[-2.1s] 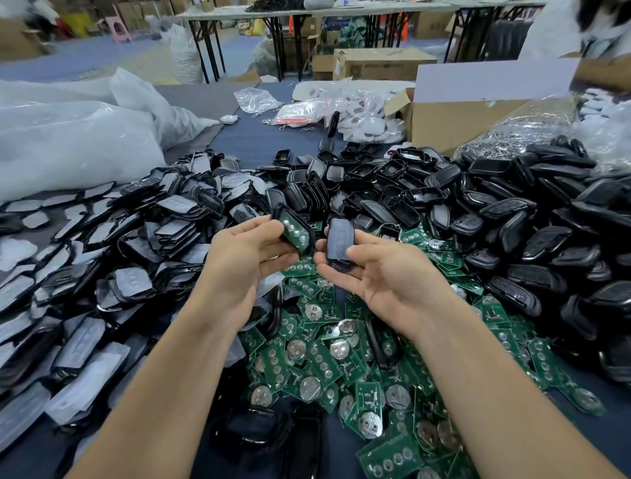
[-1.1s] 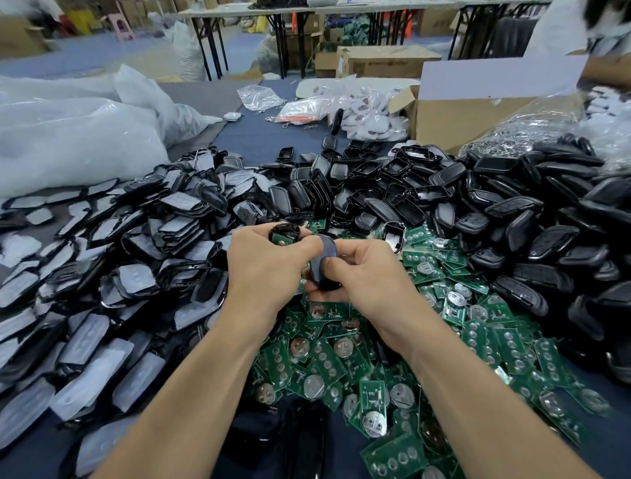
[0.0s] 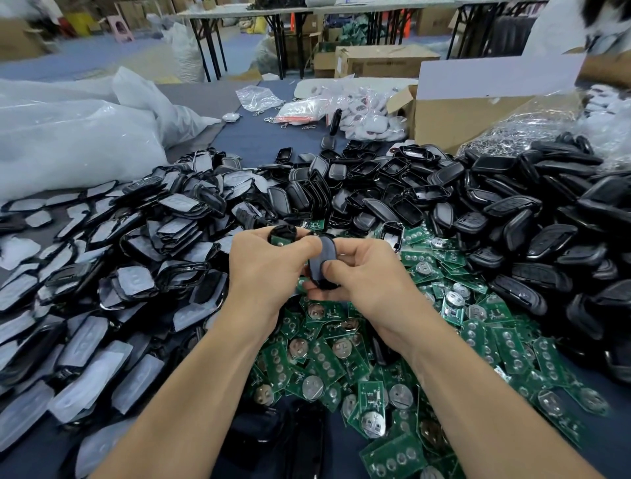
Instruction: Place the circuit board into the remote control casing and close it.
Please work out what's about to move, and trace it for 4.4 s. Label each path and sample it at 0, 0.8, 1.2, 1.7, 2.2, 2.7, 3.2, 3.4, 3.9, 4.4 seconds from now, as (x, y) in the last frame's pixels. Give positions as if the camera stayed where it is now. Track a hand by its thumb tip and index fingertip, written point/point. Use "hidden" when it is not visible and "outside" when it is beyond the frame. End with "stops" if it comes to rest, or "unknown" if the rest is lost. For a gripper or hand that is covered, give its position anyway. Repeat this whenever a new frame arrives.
black remote casing half with green circuit board: (284, 238) (269, 226) (289, 230) (303, 247) (318, 242) (332, 251) (341, 247) (333, 250) (334, 250) (329, 244)
black remote cover with grey rubber pad: (323, 261) (316, 246) (335, 231) (321, 242) (325, 240) (334, 249) (342, 245) (334, 248) (335, 248) (330, 240)
left hand: (313, 245)/(307, 250) (306, 209)/(307, 243) (285, 218)/(310, 215) (311, 238)/(309, 217) (323, 256)/(322, 219) (322, 247)/(330, 229) (320, 231)/(333, 224) (306, 228)/(328, 231) (316, 235)/(325, 229) (321, 234)/(326, 220)
right hand: (324, 269)/(303, 260) (326, 248)/(299, 247) (339, 238)/(328, 227) (325, 252)/(315, 232) (328, 258)/(322, 232) (331, 266)/(324, 222) (341, 261)/(327, 222) (338, 261)/(324, 225) (336, 265)/(322, 227) (339, 244)/(332, 230)

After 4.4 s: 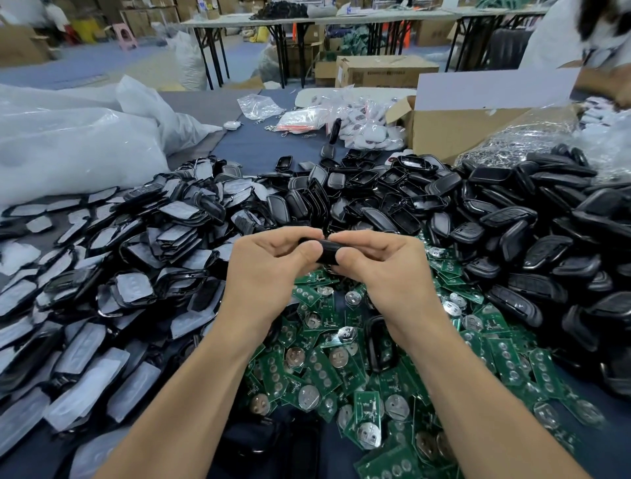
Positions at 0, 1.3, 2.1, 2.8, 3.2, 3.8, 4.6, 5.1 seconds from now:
black remote casing half with green circuit board: (326, 253) (333, 254) (335, 260) (327, 251) (320, 240) (325, 260) (327, 246) (331, 257)
black remote cover with grey rubber pad: (327, 249) (335, 251) (337, 258) (348, 233) (366, 228) (355, 231) (335, 244) (335, 255)
left hand: (319, 243)/(324, 229) (335, 262)/(326, 232) (318, 247)/(327, 238) (327, 259)/(324, 223) (316, 255)/(312, 218) (338, 256)/(346, 233) (326, 264)/(325, 214) (325, 267)/(328, 229)
right hand: (337, 253)/(330, 239) (335, 279)/(334, 243) (337, 277)/(325, 243) (343, 259)/(335, 236) (362, 241)/(352, 238) (348, 252)/(346, 235) (326, 268)/(335, 243) (324, 286)/(332, 254)

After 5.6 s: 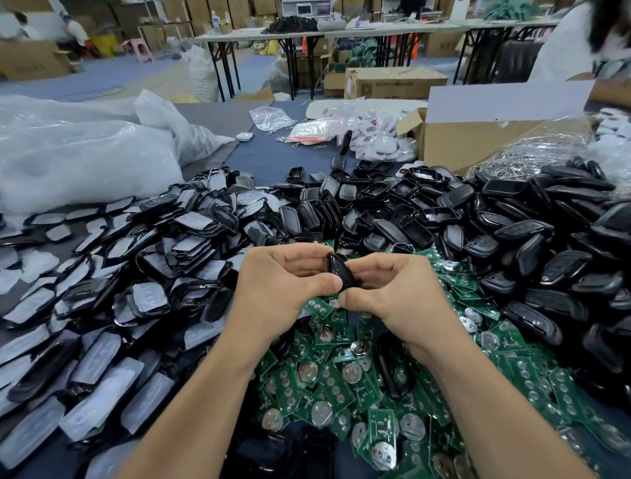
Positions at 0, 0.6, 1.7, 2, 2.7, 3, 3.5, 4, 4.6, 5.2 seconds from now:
black remote casing half with green circuit board: (340, 274) (347, 276) (344, 272) (337, 271) (327, 264) (326, 270) (332, 262) (329, 262) (334, 266) (339, 261)
black remote cover with grey rubber pad: (343, 272) (348, 274) (345, 270) (338, 270) (327, 262) (326, 268) (331, 261) (329, 261) (335, 264) (339, 259)
left hand: (348, 284)/(339, 246) (333, 261)/(338, 254) (339, 259)/(341, 243) (332, 246)/(334, 230) (310, 226)/(347, 243) (309, 233)/(345, 253) (315, 237)/(348, 243) (338, 265)/(344, 255) (306, 240)/(335, 252) (341, 265)/(342, 242)
right hand: (335, 304)/(339, 271) (347, 293)/(342, 260) (351, 266)/(345, 255) (343, 267)/(337, 255) (330, 269)/(321, 264) (327, 276)/(317, 277) (334, 270)/(322, 267) (336, 272)/(329, 262) (348, 278)/(338, 255) (350, 264)/(347, 248)

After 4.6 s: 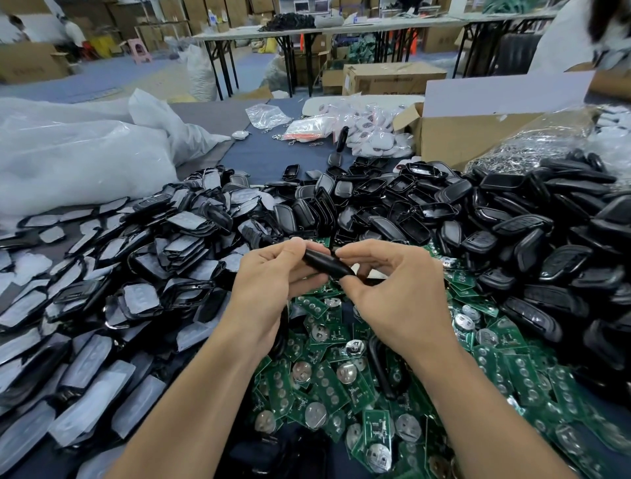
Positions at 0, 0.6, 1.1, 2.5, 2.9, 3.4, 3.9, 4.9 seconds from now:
left hand: (300, 240)/(329, 252) (334, 264)/(335, 241) (338, 270)/(338, 249) (319, 244)/(336, 236) (325, 252)/(332, 238) (324, 254)/(333, 241) (338, 258)/(326, 244) (336, 269)/(338, 239)
right hand: (342, 277)/(331, 254) (343, 264)/(340, 247) (333, 278)/(329, 266) (338, 267)/(322, 271) (341, 265)/(326, 267) (333, 280)/(324, 275) (326, 280)/(324, 292) (349, 267)/(350, 245)

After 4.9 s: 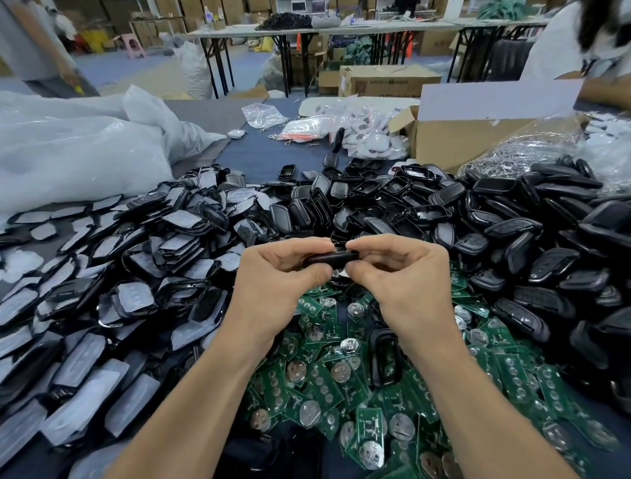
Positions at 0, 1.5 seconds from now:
left hand: (332, 270)/(334, 240) (330, 282)/(338, 258)
right hand: (344, 268)/(345, 245) (331, 273)/(333, 253)

